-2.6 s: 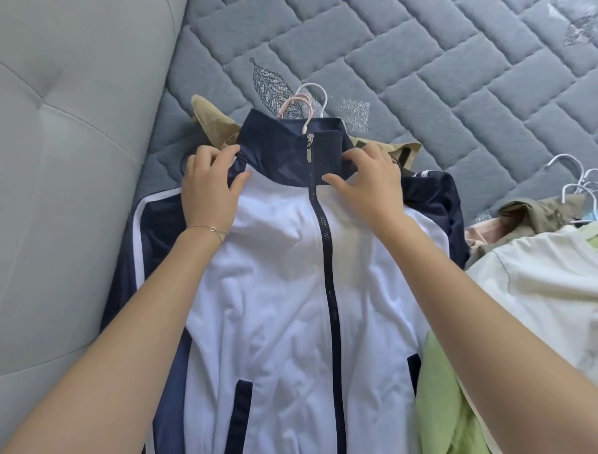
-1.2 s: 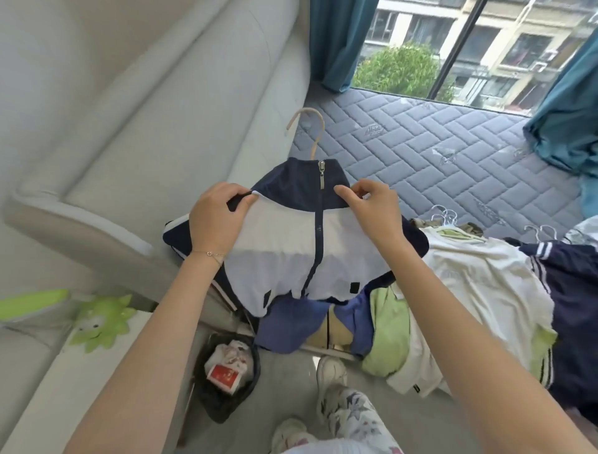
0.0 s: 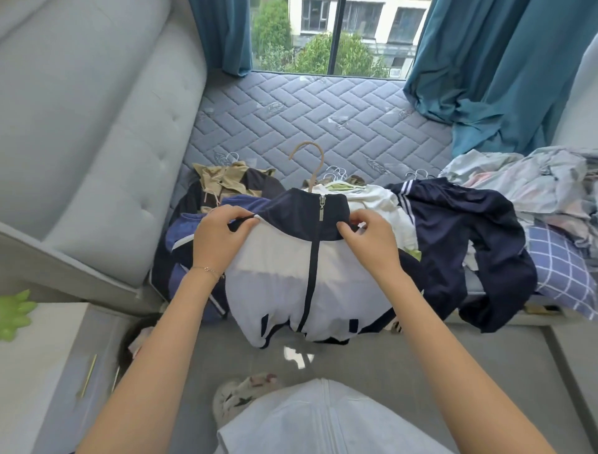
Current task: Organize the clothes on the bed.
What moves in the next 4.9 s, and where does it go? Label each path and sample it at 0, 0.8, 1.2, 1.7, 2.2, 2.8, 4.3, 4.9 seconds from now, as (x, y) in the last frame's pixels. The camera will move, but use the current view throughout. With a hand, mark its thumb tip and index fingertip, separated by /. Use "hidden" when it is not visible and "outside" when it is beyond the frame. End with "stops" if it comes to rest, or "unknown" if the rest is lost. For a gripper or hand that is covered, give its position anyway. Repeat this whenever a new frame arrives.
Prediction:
white and navy zip jacket on hanger: (304, 271) (351, 207) (348, 211) (340, 239) stops
blue pants on pink hanger: (192, 248) (192, 248) (192, 248) (192, 248) (192, 248) (192, 248) (221, 242) (196, 207)
left hand: (253, 218)/(253, 218) (318, 155)/(317, 156) (325, 158)/(324, 160) (318, 185)/(316, 186) (315, 174)/(311, 165) (248, 172)/(239, 160) (199, 232)/(200, 228) (168, 190)/(170, 189)
right hand: (340, 223)/(343, 226) (382, 151)/(385, 154) (373, 155)/(375, 158) (353, 188)/(354, 189) (349, 174)/(350, 163) (287, 169)/(286, 155) (225, 209)/(231, 207) (204, 174)/(213, 176)

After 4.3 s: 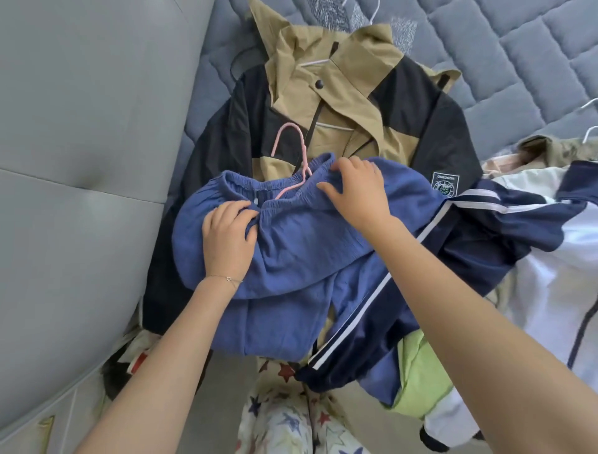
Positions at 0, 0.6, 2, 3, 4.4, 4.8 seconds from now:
blue pants on pink hanger: (294, 248) (289, 259) hidden hidden outside outside
left hand: (251, 224)/(253, 213) (167, 162)/(177, 152) unknown
right hand: (323, 179)/(336, 170) (385, 150)/(442, 184) unknown

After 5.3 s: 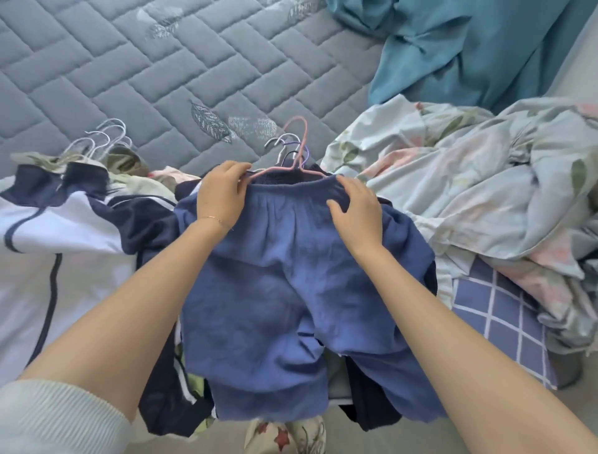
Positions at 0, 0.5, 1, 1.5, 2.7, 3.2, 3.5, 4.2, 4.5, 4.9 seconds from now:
left hand: (242, 178)/(246, 168) (30, 330)/(21, 267) unknown
right hand: (332, 202)/(336, 180) (221, 327)/(221, 249) unknown

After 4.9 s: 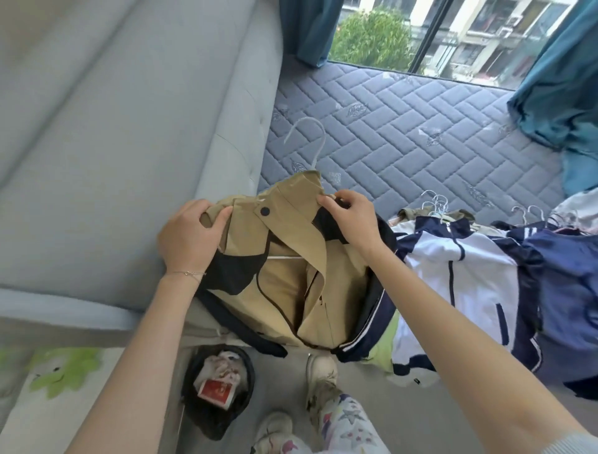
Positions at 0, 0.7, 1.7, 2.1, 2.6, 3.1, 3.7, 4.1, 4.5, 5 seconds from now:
tan and black jacket on hanger: (290, 276) (272, 372) (590, 452) outside (526, 301) (477, 273) (425, 279) (430, 287) stops
left hand: (226, 208)/(213, 221) (181, 273)/(161, 285) outside outside/(585, 289) (550, 217)/(529, 226) (476, 178)/(461, 182) (421, 209)/(413, 196) (440, 227)/(434, 210) (499, 243)/(493, 220) outside
right hand: (320, 196)/(325, 211) (371, 296)/(385, 333) outside outside outside (547, 177)/(554, 184) (467, 210)/(467, 200) (485, 225)/(486, 211) (553, 251)/(553, 233) outside

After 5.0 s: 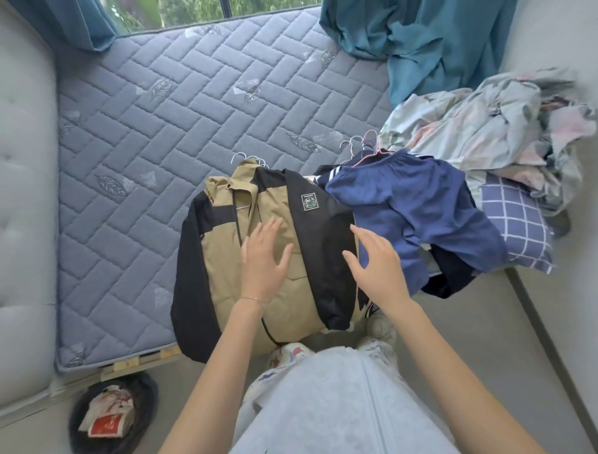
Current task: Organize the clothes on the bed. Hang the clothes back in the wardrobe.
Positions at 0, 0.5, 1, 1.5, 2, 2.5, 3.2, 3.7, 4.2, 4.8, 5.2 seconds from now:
blue pants on pink hanger: (411, 215) (411, 215) (411, 215) (411, 215) (411, 215) (410, 214) (406, 223) (403, 224) (406, 223) (409, 223) (441, 219)
navy white-striped track pants on purple hanger: (336, 175) (336, 175) (336, 175) (336, 175) (336, 175) (336, 175) (336, 175) (336, 175) (394, 177) (414, 178) (448, 186)
left hand: (293, 242)/(283, 218) (376, 237)/(358, 217) (395, 202)/(379, 181) (402, 171)/(386, 160) (404, 180)/(390, 173) (414, 173)/(420, 180) (408, 200)/(402, 196) (409, 202)/(403, 197) (410, 202)/(405, 196) (411, 200)/(407, 197) (438, 187)/(442, 191)
right hand: (350, 250)/(356, 226) (452, 232)/(448, 207) (463, 197)/(459, 175) (435, 170)/(431, 156) (407, 164)/(404, 157) (421, 182)/(416, 181) (405, 170)/(400, 158) (403, 164)/(402, 152) (402, 171)/(402, 165) (410, 162)/(416, 167) (440, 162)/(461, 165)

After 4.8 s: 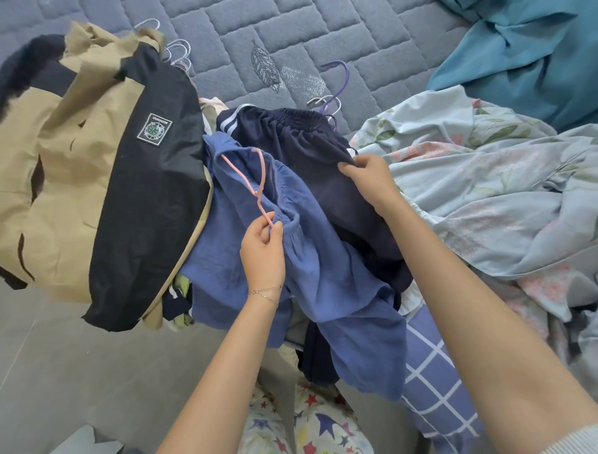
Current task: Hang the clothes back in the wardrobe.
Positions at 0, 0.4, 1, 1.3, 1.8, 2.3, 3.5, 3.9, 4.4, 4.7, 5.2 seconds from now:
blue pants on pink hanger: (290, 257) (285, 279) (168, 364) hidden hidden hidden outside outside outside hidden outside
navy white-striped track pants on purple hanger: (336, 197) (316, 232) (285, 244) outside outside hidden hidden hidden hidden hidden hidden
left hand: (275, 222)/(278, 213) (234, 216)/(249, 232) unknown
right hand: (336, 164)/(343, 179) (303, 172)/(333, 206) unknown

